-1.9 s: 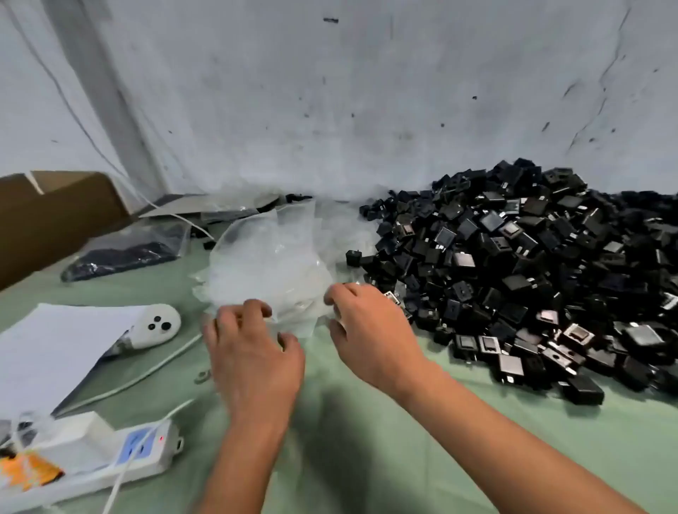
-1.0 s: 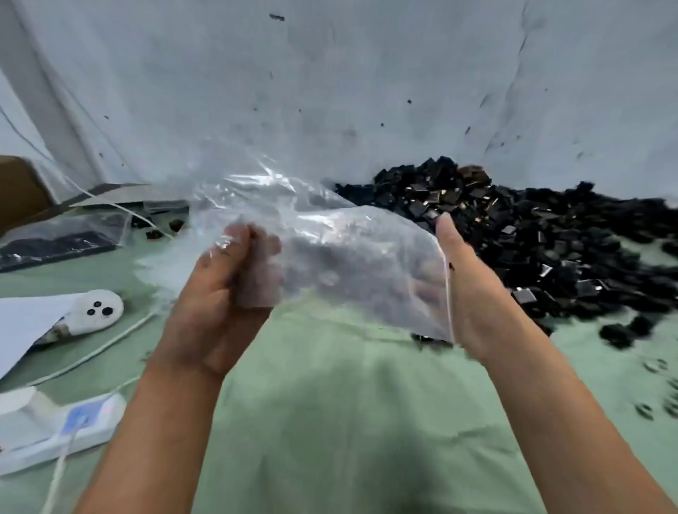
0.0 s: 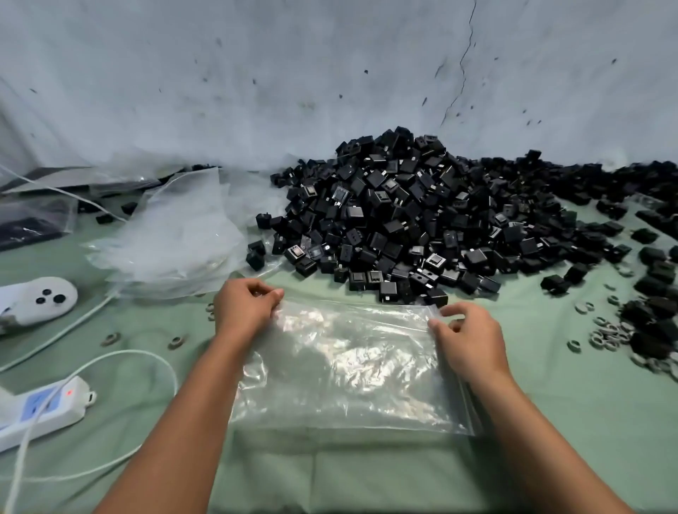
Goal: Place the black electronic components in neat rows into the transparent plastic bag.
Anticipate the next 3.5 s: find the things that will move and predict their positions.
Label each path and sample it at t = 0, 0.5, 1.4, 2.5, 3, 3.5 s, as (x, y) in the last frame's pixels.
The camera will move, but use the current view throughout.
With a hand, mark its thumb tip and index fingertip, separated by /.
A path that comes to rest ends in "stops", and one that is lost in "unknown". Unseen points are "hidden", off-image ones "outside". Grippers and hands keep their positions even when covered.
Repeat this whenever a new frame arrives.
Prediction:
transparent plastic zip bag: (352, 366) (345, 370) (349, 376) (356, 374) (354, 376) (379, 379)
black plug adapter: (389, 290) (389, 290) (389, 290) (384, 294) (400, 297) (450, 272)
left hand: (283, 293)/(280, 298) (345, 314)/(335, 293) (352, 337)/(340, 304) (295, 332)/(276, 300) (295, 332)/(275, 300) (368, 308)/(347, 301)
right hand: (432, 314)/(443, 309) (352, 333)/(353, 303) (364, 349)/(363, 311) (393, 300)/(378, 283) (394, 301)/(392, 283) (435, 261)/(428, 259)

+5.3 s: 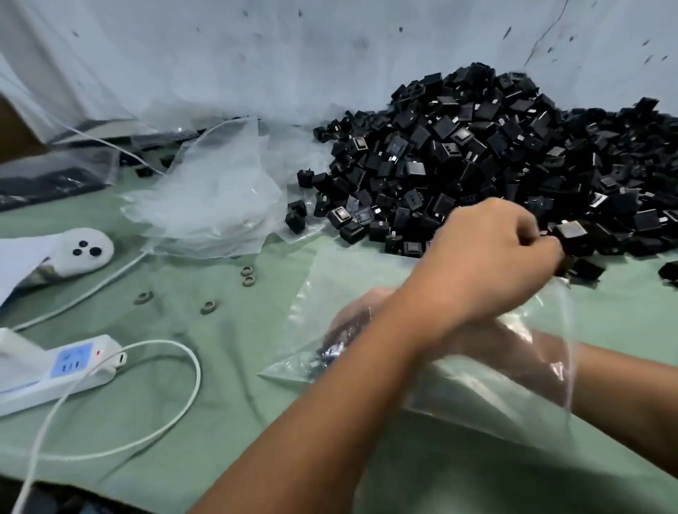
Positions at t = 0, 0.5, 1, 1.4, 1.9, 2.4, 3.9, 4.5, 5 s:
transparent plastic zip bag: (434, 344) (426, 349) (410, 352) (410, 351) (395, 341) (390, 342) (387, 333) hidden hidden
black plug adapter: hidden (306, 364) (270, 359) (258, 353) (274, 361) stops
left hand: (536, 243)/(514, 271) (315, 254)/(320, 247) (312, 255)/(311, 253) (311, 257)/(308, 253) (308, 252)/(306, 251) (306, 256)/(310, 254) (553, 272)/(538, 275) unknown

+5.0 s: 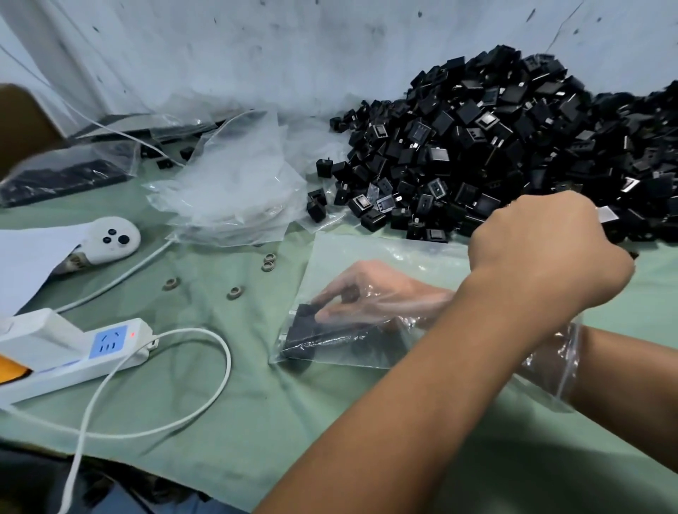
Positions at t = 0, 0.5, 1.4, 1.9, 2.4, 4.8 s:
transparent plastic zip bag: hidden (426, 318) (410, 321) (415, 318) (430, 313) (415, 309)
black plug adapter: (435, 235) (482, 263) (562, 309) (445, 306) (360, 304) hidden

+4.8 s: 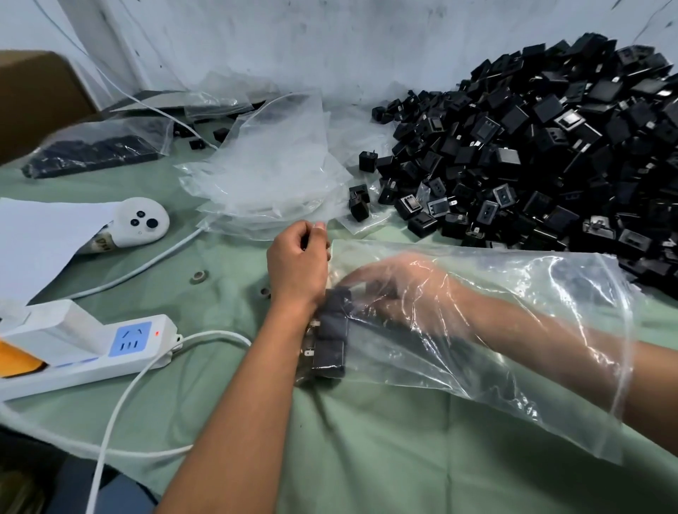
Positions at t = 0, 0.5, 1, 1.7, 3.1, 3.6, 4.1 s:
transparent plastic zip bag: (471, 334) (472, 335) (472, 337) (521, 368) (501, 370) (532, 385) (548, 375)
black plug adapter: (514, 258) (514, 258) (514, 258) (514, 258) outside (610, 364) (495, 352)
left hand: (318, 224)/(326, 249) (309, 224)/(322, 244) (312, 212)/(324, 239) (432, 285)/(405, 256) outside/(673, 340) outside (492, 255)/(491, 273)

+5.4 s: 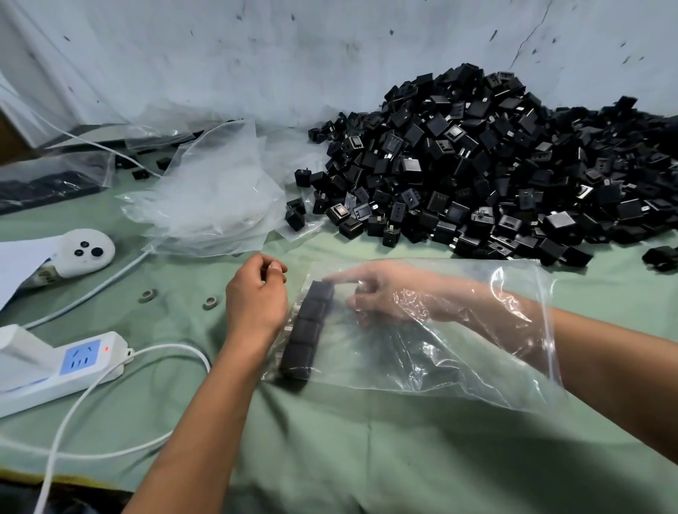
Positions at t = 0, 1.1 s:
left hand: (270, 264)/(285, 271) (381, 289)/(333, 255)
right hand: (346, 301)/(318, 278) (546, 275)/(523, 281)

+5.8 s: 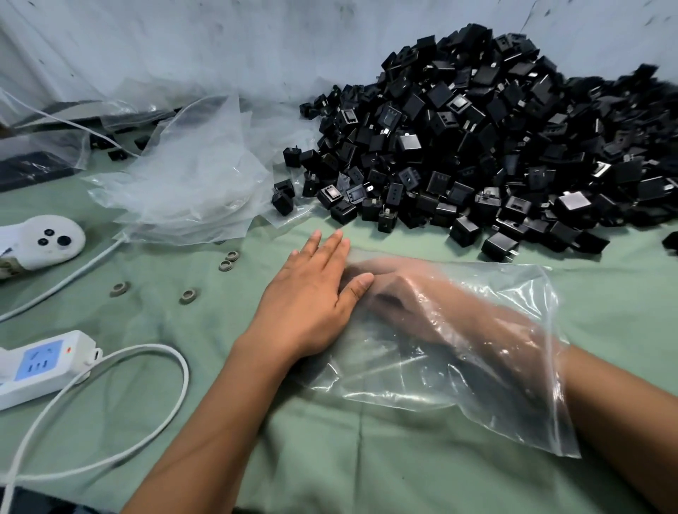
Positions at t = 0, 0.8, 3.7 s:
transparent plastic zip bag: (434, 344) (423, 319) (389, 325)
black plug adapter: (499, 247) (506, 243) (303, 354)
left hand: (368, 274)/(347, 233) (371, 279)/(331, 230) unknown
right hand: (384, 307)/(363, 283) (528, 256)/(481, 233) (313, 349)/(306, 330)

